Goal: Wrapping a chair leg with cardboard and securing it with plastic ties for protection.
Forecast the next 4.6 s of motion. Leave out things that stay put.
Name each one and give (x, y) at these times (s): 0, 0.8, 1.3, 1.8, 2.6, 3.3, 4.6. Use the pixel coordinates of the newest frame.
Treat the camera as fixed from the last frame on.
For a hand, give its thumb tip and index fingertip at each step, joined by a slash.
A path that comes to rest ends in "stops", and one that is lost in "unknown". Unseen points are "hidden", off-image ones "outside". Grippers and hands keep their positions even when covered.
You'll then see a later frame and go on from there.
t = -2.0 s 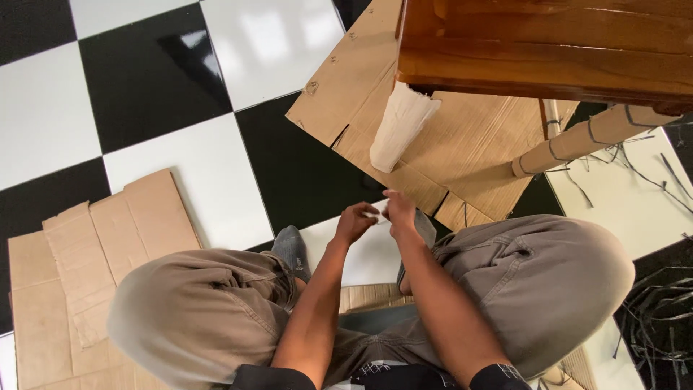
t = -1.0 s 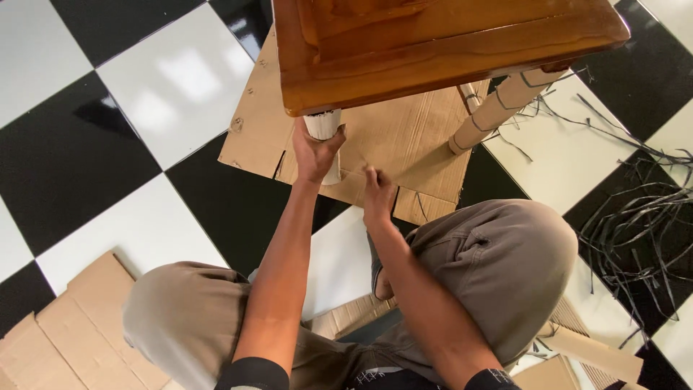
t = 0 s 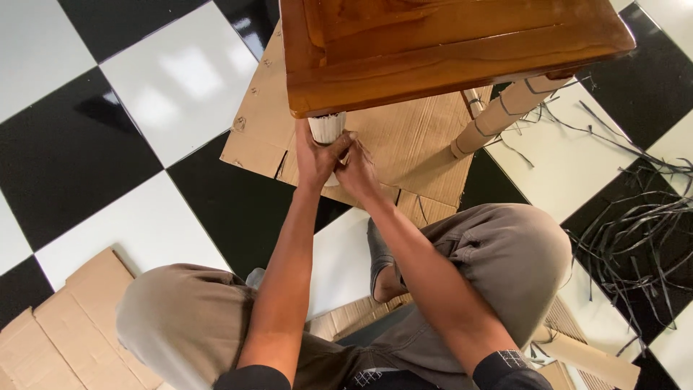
short black plastic tie: hidden (353, 122) (358, 139) (362, 156) (324, 141) (285, 127) (329, 125)
left hand: (356, 137)/(323, 108) (354, 136)/(319, 106) (341, 132)/(316, 104) (342, 132)/(315, 103) (316, 131)/(300, 101) (302, 117)/(303, 122) (316, 129)/(315, 131)
right hand: (331, 159)/(338, 147) (365, 131)/(355, 121) (360, 124)/(355, 111) (352, 125)/(358, 129) (321, 135)/(344, 130) (319, 132)/(348, 132) (336, 128)/(348, 132)

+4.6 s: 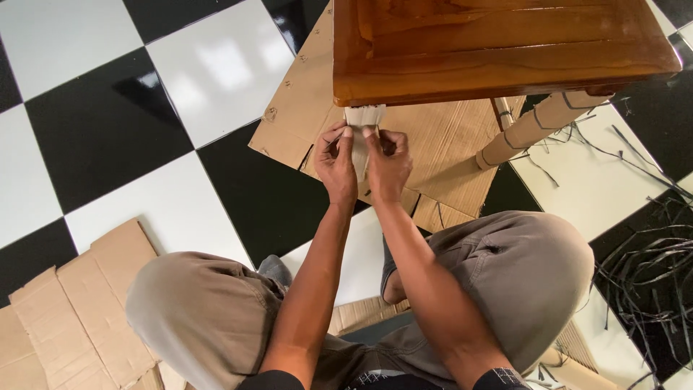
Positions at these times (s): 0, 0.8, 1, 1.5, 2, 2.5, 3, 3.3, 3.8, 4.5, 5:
left hand: (347, 130)/(346, 132) (358, 127)/(356, 131) (361, 126)/(355, 133) (361, 124)/(357, 134) (359, 126)/(361, 134) (349, 135)/(344, 142) (349, 134)/(346, 138) (353, 139)/(349, 138) (350, 145)/(345, 136) (343, 131)/(344, 134) (331, 117)/(343, 120)
right hand: (366, 131)/(378, 136) (369, 136)/(368, 131) (382, 131)/(380, 130) (380, 124)/(380, 125) (367, 135)/(367, 126) (353, 149)/(347, 146) (361, 142)/(356, 140) (353, 123)/(354, 131) (356, 130)/(354, 133) stops

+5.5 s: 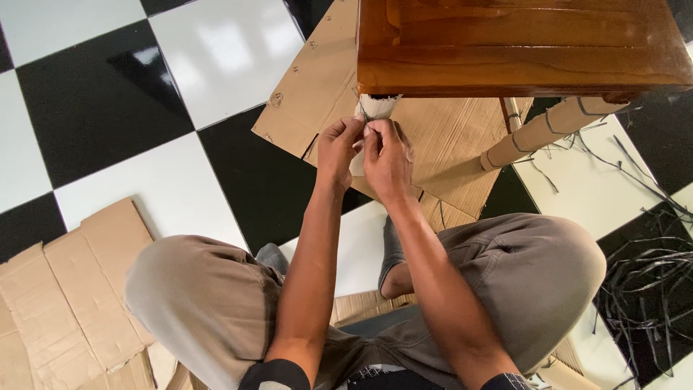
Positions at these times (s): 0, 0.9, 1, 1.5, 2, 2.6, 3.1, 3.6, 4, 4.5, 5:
left hand: (364, 117)/(364, 126) (367, 137)/(367, 122) (368, 137)/(366, 126) (354, 113)/(355, 116) (359, 103)/(359, 109) (357, 102)/(359, 108) (359, 126)/(360, 131) (372, 135)/(369, 135) (372, 139)/(370, 134) (361, 139)/(360, 137) (358, 123)/(359, 128)
right hand: (370, 131)/(368, 131) (374, 132)/(368, 127) (374, 131)/(369, 128) (377, 132)/(378, 127) (384, 136)/(380, 133) (387, 142)/(381, 141) (379, 144)/(375, 141) (380, 135)/(381, 133) (372, 126)/(374, 126) (369, 127)/(366, 124) (365, 126)/(361, 124)

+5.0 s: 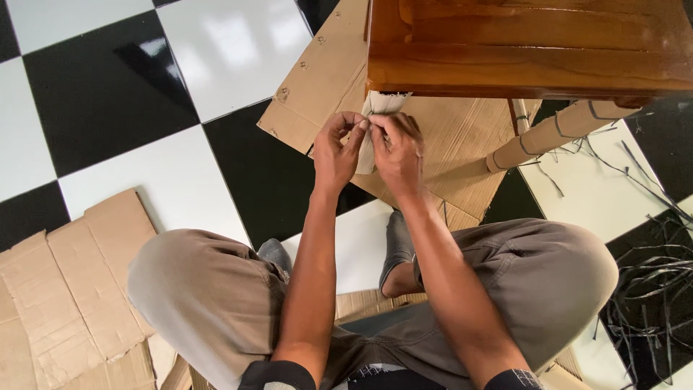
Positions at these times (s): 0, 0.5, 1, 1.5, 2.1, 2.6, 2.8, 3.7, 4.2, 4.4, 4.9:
short black plastic tie: (370, 115) (372, 111) (375, 111) (371, 109) (373, 113) (372, 113) (374, 113) (383, 115) (385, 115) (385, 115) (380, 124)
left hand: (364, 121)/(365, 126) (365, 110)/(367, 119) (368, 111)/(370, 117) (365, 112)/(367, 118) (367, 120)/(367, 122) (367, 122)/(368, 117) (366, 121)/(367, 118) (359, 108)/(364, 108) (362, 103)/(364, 108) (362, 103)/(363, 109) (380, 144)/(374, 144)
right hand: (371, 124)/(368, 122) (372, 121)/(370, 119) (376, 118)/(382, 119) (375, 120)/(370, 115) (375, 120)/(370, 118) (375, 122)/(372, 121) (377, 123)/(374, 122) (381, 129)/(385, 128) (380, 134)/(380, 137) (378, 137)/(377, 141) (382, 157)/(380, 160)

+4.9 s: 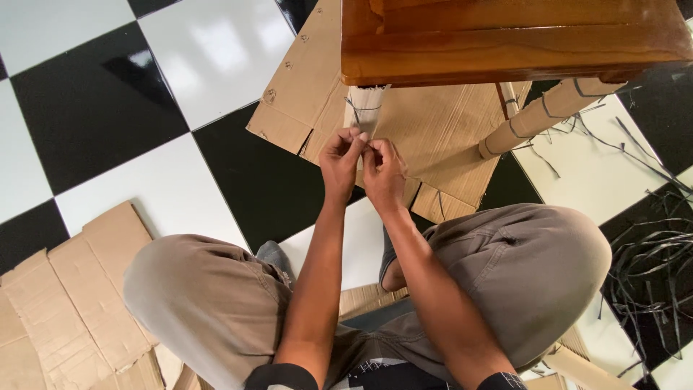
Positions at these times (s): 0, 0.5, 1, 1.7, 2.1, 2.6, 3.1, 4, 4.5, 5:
short black plastic tie: (356, 112) (356, 144) stops
thin black plastic tie: (441, 203) (441, 203) (441, 203) (436, 214) (464, 199) (440, 190) (406, 198) (449, 243) (474, 233) (476, 234)
long black plastic tie: hidden hidden hidden outside outside outside outside (568, 302) (633, 336) outside
left hand: (367, 133)/(361, 134) (366, 191)/(362, 194) (363, 228)/(363, 228) (384, 239)/(385, 241) (393, 231)/(392, 233) (437, 215)/(437, 215) (389, 192)/(387, 193) (448, 238)/(445, 241) (456, 243)/(455, 245) (463, 237)/(463, 235)
right hand: (370, 146)/(368, 150) (368, 201)/(370, 207) (371, 234)/(370, 232) (431, 235)/(438, 231) (463, 210)/(458, 207) (464, 190)/(458, 182) (427, 215)/(426, 215) (510, 267)/(511, 270) (566, 268)/(570, 273) (635, 253)/(631, 254)

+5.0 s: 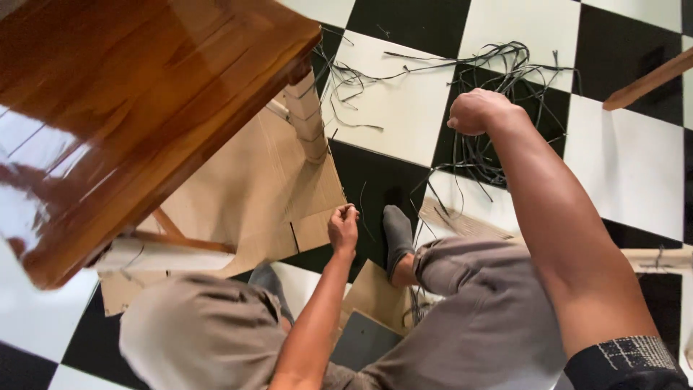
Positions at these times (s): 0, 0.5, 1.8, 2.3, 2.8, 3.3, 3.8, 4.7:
bunch of black plastic tie scraps: (346, 81) (346, 81) (346, 81) (311, 68) (304, 98) (295, 114) (295, 114) (296, 127)
left hand: (351, 210)/(351, 208) (320, 177)/(318, 176) (319, 192)/(312, 198) (316, 189)/(312, 196) (313, 191)/(310, 176) (317, 208)/(311, 205) (315, 201)/(308, 205) (316, 201)/(312, 204)
right hand: (449, 124)/(452, 124) (396, 136)/(396, 137) (327, 149)/(332, 147) (305, 135)/(325, 121) (324, 167)/(324, 163) (314, 191)/(317, 189) (317, 124)/(321, 113) (276, 81)/(284, 60)

